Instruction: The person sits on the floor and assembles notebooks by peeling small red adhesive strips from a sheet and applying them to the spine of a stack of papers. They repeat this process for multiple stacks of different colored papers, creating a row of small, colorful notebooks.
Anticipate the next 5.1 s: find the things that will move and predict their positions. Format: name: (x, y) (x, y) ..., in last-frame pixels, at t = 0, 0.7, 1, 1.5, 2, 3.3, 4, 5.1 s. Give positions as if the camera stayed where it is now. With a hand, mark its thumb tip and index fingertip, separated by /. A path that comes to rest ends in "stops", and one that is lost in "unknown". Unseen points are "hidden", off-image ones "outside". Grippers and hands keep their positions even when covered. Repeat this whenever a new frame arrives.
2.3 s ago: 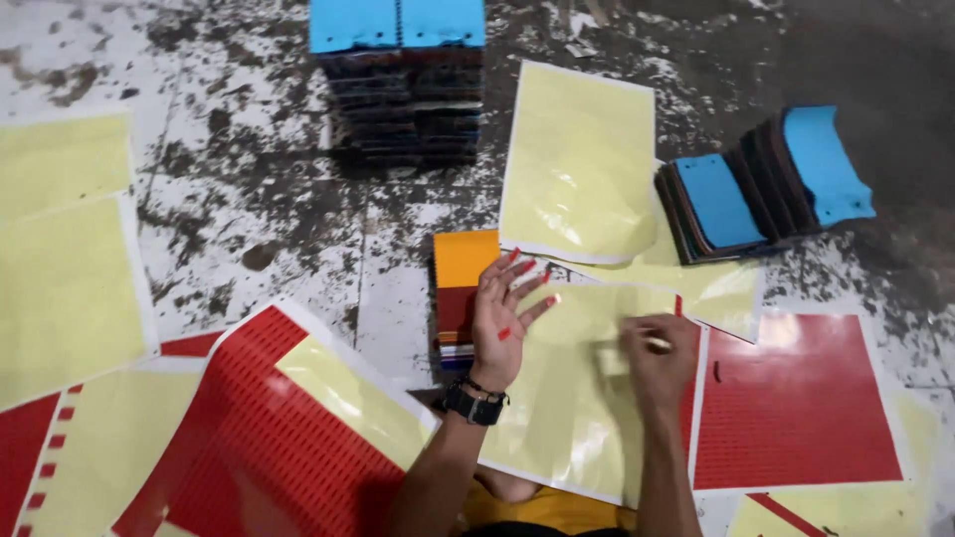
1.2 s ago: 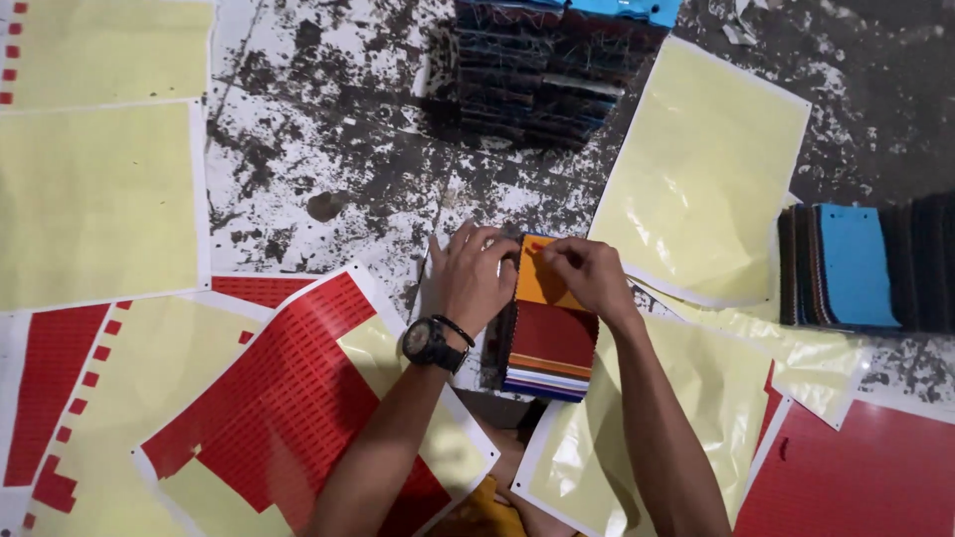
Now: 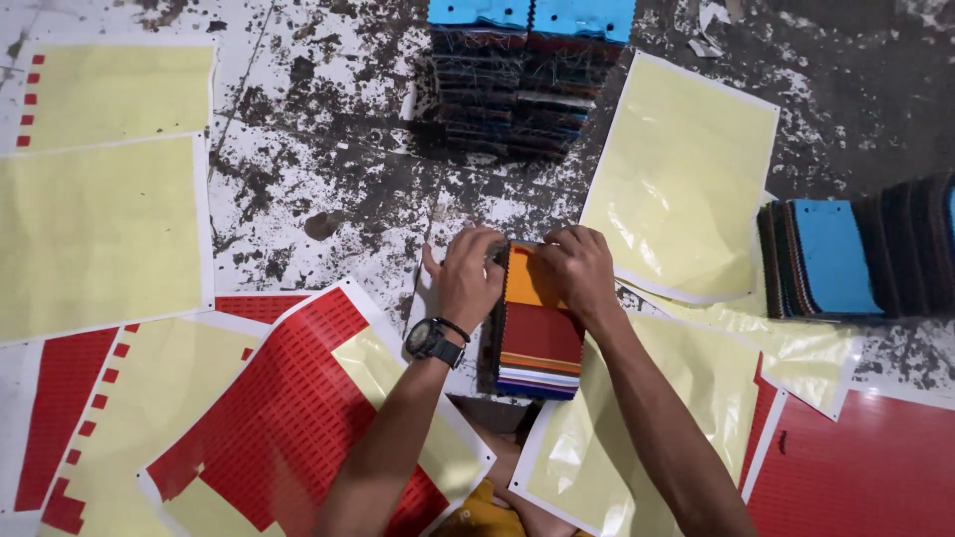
right hand: (541, 252)/(539, 249) (529, 257)/(526, 256) (527, 251)/(527, 256) (535, 254)/(540, 236) (532, 289)/(537, 280) (523, 252)/(528, 256) (525, 253)/(527, 254) (537, 294)/(537, 284)

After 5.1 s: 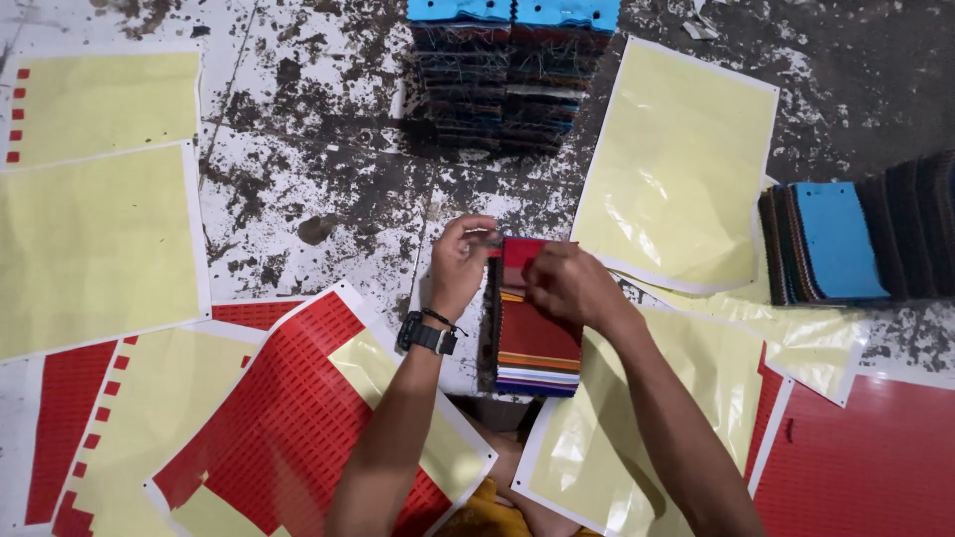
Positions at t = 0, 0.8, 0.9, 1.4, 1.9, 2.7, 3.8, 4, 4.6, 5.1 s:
left hand: (481, 250)/(496, 226) (477, 260)/(495, 248) (479, 260)/(497, 254) (496, 259)/(507, 258) (492, 244)/(504, 222) (488, 239)/(496, 234) (499, 255)/(513, 256) (489, 256)/(509, 245) (481, 247)/(499, 232) (528, 222)/(551, 210)
right hand: (532, 294)/(532, 283) (522, 251)/(521, 249) (522, 253)/(520, 250) (532, 252)/(529, 238) (532, 302)/(530, 280) (527, 254)/(526, 253) (536, 248)/(534, 246) (536, 248)/(539, 248) (529, 253)/(534, 254) (520, 271)/(514, 267)

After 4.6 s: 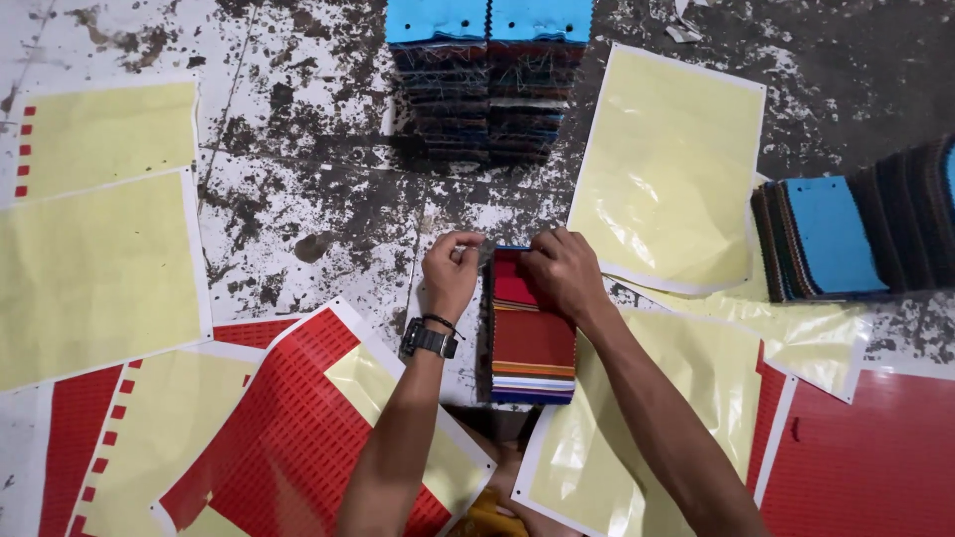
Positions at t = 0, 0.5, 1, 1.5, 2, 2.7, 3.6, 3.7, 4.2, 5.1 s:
multicolored fabric swatch stack: (533, 325) (535, 327) (533, 326) (533, 330) (533, 329) (532, 330) (531, 329) (528, 333) (523, 333) (555, 338)
mostly peeled yellow sheet of red stickers: (651, 421) (651, 421) (651, 421) (651, 421) (651, 421) (651, 421) (651, 421) (651, 421) (651, 421) (652, 449)
left hand: (470, 257)/(487, 242) (514, 231)/(537, 218) (474, 232)/(477, 227) (504, 264)/(497, 246) (504, 266)/(495, 246) (500, 249)/(517, 258) (491, 255)/(500, 252) (490, 254)/(495, 258) (525, 326)/(512, 255) (672, 366)/(687, 335)
right hand: (519, 261)/(524, 262) (508, 280)/(502, 275) (519, 266)/(518, 264) (510, 263)/(511, 264) (531, 260)/(528, 257) (541, 311)/(526, 277) (532, 279)/(526, 260) (542, 299)/(532, 280) (515, 406)/(525, 360) (790, 410)/(788, 376)

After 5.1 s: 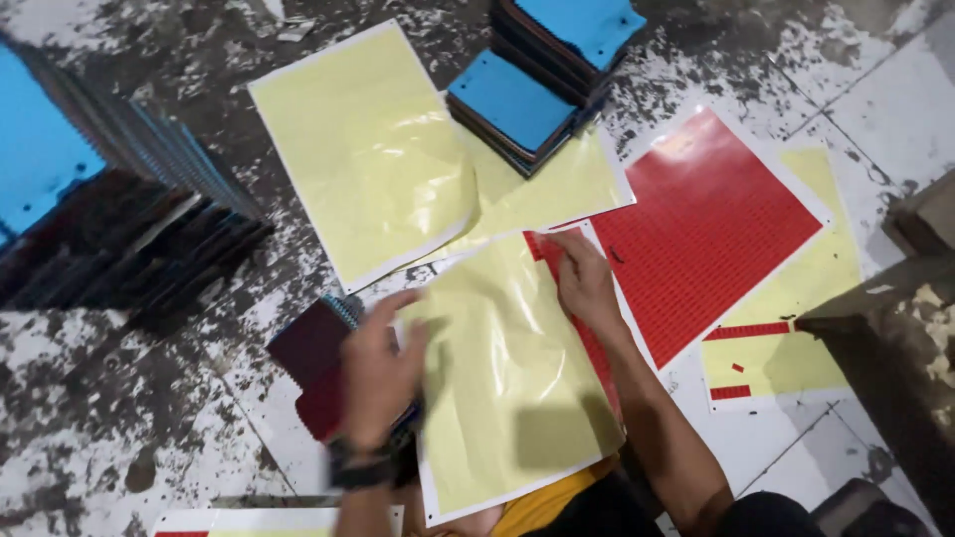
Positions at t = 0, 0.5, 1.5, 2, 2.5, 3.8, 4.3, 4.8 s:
left hand: (428, 324)/(424, 289) (533, 311)/(514, 272) (521, 279)/(520, 277) (528, 281)/(500, 249) (516, 282)/(490, 256) (527, 271)/(476, 236) (524, 276)/(480, 247) (426, 275)/(421, 254)
right hand: (567, 259)/(543, 237) (527, 274)/(538, 266) (541, 269)/(551, 257) (542, 277)/(530, 273) (529, 272)/(535, 269) (536, 286)/(531, 267) (532, 257)/(525, 255) (484, 311)/(495, 317)

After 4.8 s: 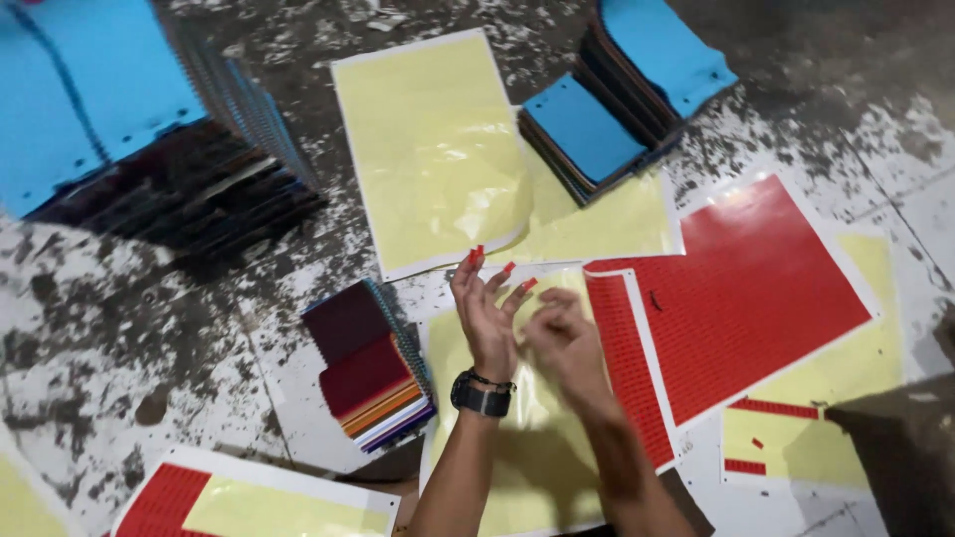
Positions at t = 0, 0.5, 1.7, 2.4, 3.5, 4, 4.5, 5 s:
left hand: (473, 278)/(470, 257) (308, 368)/(354, 355) (291, 342)/(300, 332) (303, 340)/(300, 313) (289, 342)/(282, 312) (304, 333)/(309, 328) (263, 351)/(257, 332) (263, 347)/(263, 330)
right hand: (522, 325)/(531, 333) (371, 365)/(366, 356) (340, 308)/(340, 308) (331, 309)/(323, 306) (333, 308)/(341, 309) (337, 307)/(327, 286) (331, 309)/(326, 304) (346, 334)/(341, 328)

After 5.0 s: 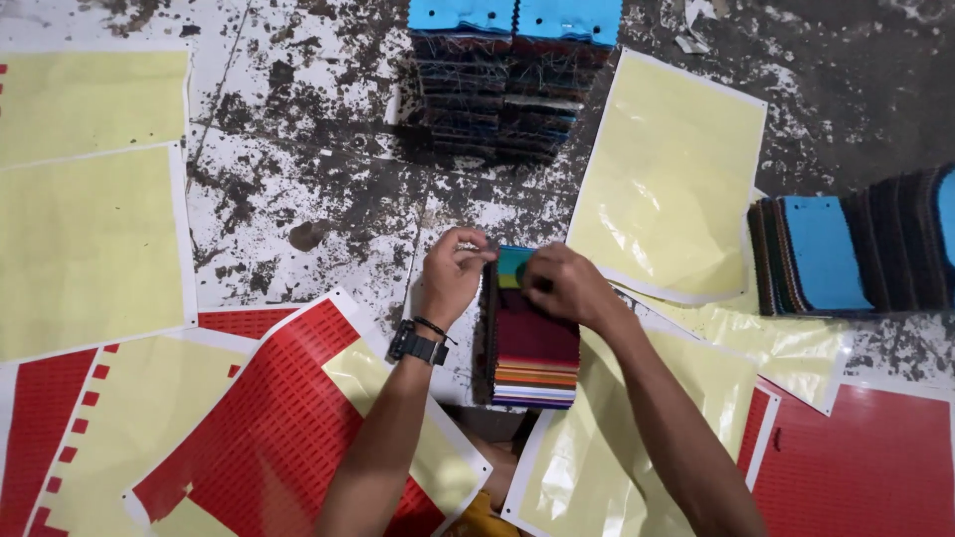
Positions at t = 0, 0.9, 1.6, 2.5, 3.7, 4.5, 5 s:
left hand: (471, 260)/(485, 246) (479, 269)/(492, 263) (480, 269)/(493, 258) (496, 274)/(514, 243) (469, 258)/(490, 238) (514, 237)/(519, 225) (480, 270)/(491, 266)
right hand: (524, 292)/(525, 284) (515, 263)/(515, 263) (528, 260)/(529, 262) (525, 269)/(521, 268) (534, 279)/(537, 274) (514, 286)/(511, 284) (517, 265)/(515, 268)

